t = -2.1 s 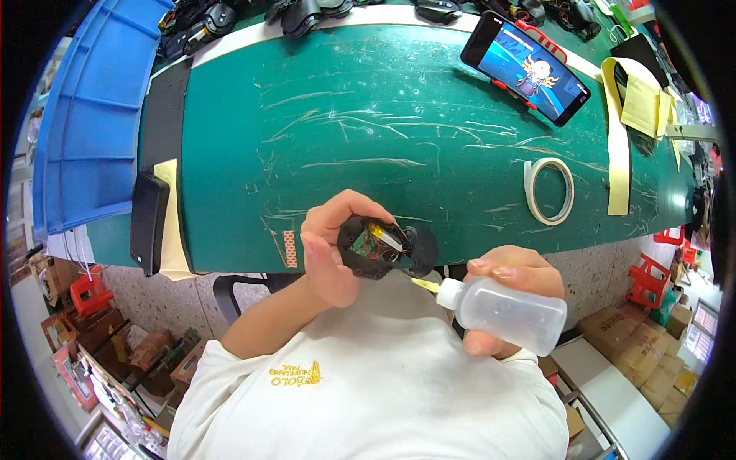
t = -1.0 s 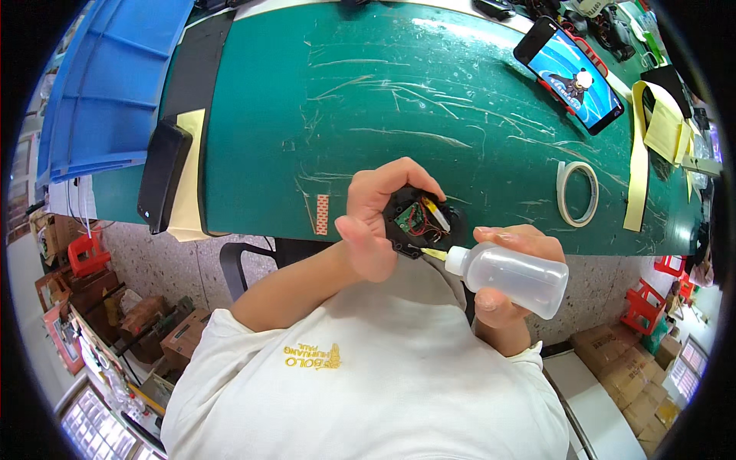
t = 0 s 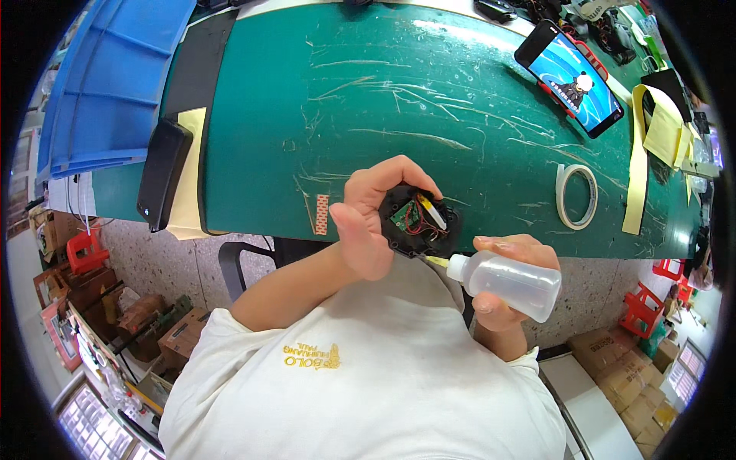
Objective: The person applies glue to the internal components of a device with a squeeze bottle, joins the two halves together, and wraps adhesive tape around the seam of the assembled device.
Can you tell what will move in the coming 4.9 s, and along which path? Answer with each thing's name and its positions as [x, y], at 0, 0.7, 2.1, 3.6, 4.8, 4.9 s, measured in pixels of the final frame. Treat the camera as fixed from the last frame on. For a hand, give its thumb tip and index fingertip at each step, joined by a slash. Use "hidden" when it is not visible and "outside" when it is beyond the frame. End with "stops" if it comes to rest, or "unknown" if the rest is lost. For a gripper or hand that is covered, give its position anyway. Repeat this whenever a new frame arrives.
black two-part plastic device: [415, 221] [415, 220] [411, 220] [411, 222] [421, 252] [410, 261]
translucent glue squeeze bottle: [507, 283] [482, 316] [526, 286] [533, 265] [494, 182] [494, 182]
left hand: [308, 216]/[429, 200] [305, 206]/[424, 193] [311, 199]/[425, 195] [310, 205]/[420, 200] [238, 204]/[424, 216] [244, 272]/[422, 231]
right hand: [451, 310]/[513, 246] [422, 334]/[486, 279] [464, 306]/[537, 253] [472, 278]/[540, 231] [433, 293]/[501, 209] [459, 283]/[478, 219]

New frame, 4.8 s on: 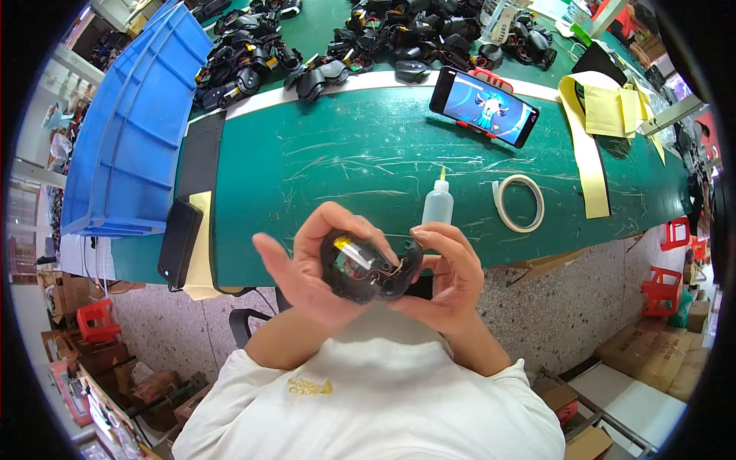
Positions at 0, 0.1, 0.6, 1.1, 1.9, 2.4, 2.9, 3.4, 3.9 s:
black two-part plastic device: [362, 267] [355, 274] [402, 288] [390, 277] [388, 283] [376, 288] [378, 295] [374, 285] [369, 287]
left hand: [240, 242]/[354, 239] [242, 274]/[355, 249] [335, 407]/[402, 301] [296, 331]/[374, 252] [312, 299]/[374, 241] [296, 332]/[366, 243] [271, 317]/[378, 263] [283, 249]/[397, 215] [271, 276]/[372, 198]
right hand: [391, 306]/[424, 227] [409, 293]/[414, 241] [421, 269]/[382, 253] [422, 322]/[451, 230] [395, 338]/[445, 269] [387, 332]/[425, 275] [385, 317]/[407, 277] [380, 318]/[399, 266] [376, 322]/[390, 269]

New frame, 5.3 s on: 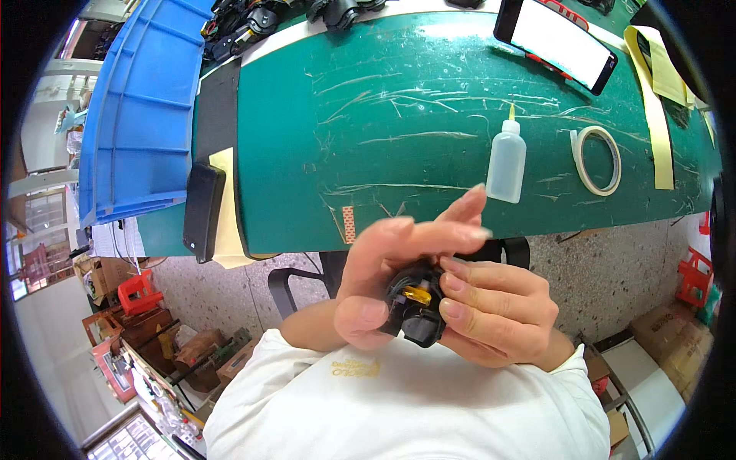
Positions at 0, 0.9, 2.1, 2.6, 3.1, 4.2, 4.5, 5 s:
black two-part plastic device: [414, 305] [464, 243] [485, 249] [436, 210] [439, 211] [408, 344] [404, 201] [425, 214]
translucent glue squeeze bottle: [506, 163] [506, 163] [506, 163] [506, 163] [506, 163] [457, 150] [284, 145] [284, 145]
roll of cream masking tape: [597, 160] [597, 160] [597, 160] [592, 158] [526, 197] [536, 172] [559, 181] [505, 189]
left hand: [366, 306]/[402, 221] [470, 309]/[470, 188] [489, 268]/[497, 208] [437, 199]/[442, 179] [453, 222]/[446, 184] [337, 400]/[436, 338] [412, 190]/[421, 177] [417, 198]/[435, 178]
right hand: [439, 310]/[446, 300] [468, 281]/[484, 218] [489, 268]/[504, 223] [579, 179]/[590, 171] [517, 248]/[518, 241] [524, 229]/[504, 217] [539, 233]/[555, 248] [486, 246]/[523, 260]

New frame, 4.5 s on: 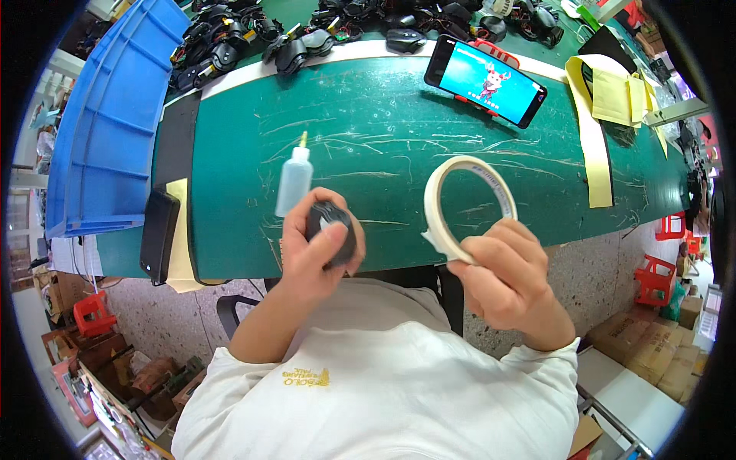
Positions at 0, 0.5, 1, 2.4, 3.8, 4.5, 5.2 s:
black two-part plastic device: [330, 232] [349, 243] [358, 250] [358, 297] [346, 284] [335, 289] [360, 309]
roll of cream masking tape: [471, 210] [416, 221] [417, 222] [433, 243] [449, 253] [446, 243] [439, 258]
left hand: [335, 224]/[346, 211] [340, 230]/[360, 212] [355, 230]/[374, 218] [340, 322]/[390, 284] [350, 291]/[376, 255] [316, 269]/[345, 255] [345, 367]/[379, 283]
right hand: [455, 258]/[465, 270] [403, 271]/[434, 282] [405, 277]/[441, 284] [401, 307]/[415, 296] [441, 295]/[409, 285] [425, 282]/[414, 271] [406, 304]/[390, 294]

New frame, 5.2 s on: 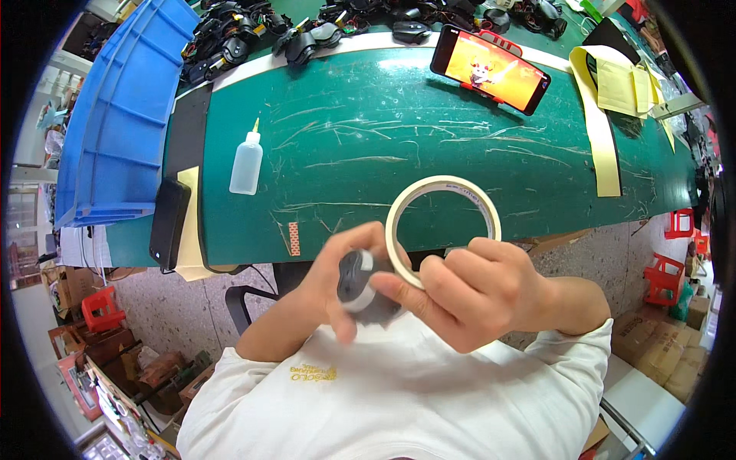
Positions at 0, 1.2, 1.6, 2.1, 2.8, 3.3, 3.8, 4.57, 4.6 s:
black two-part plastic device: [365, 286] [379, 279] [386, 280] [379, 284] [380, 275] [295, 349] [365, 273] [372, 361] [380, 355]
roll of cream masking tape: [443, 232] [480, 230] [476, 231] [463, 238] [458, 239] [481, 246] [507, 170] stops
left hand: [348, 342]/[385, 263] [381, 274]/[406, 259] [379, 278]/[414, 256] [350, 261]/[396, 250] [365, 260]/[403, 245] [289, 381]/[332, 371] [403, 296]/[379, 233] [386, 361]/[401, 314] [387, 354]/[401, 313]
right hand: [411, 284]/[395, 272] [444, 278]/[440, 263] [439, 272]/[474, 278] [442, 277]/[442, 267] [439, 282]/[421, 269] [445, 309]/[436, 296] [394, 283]/[430, 246] [377, 380]/[384, 355] [373, 372]/[382, 350]

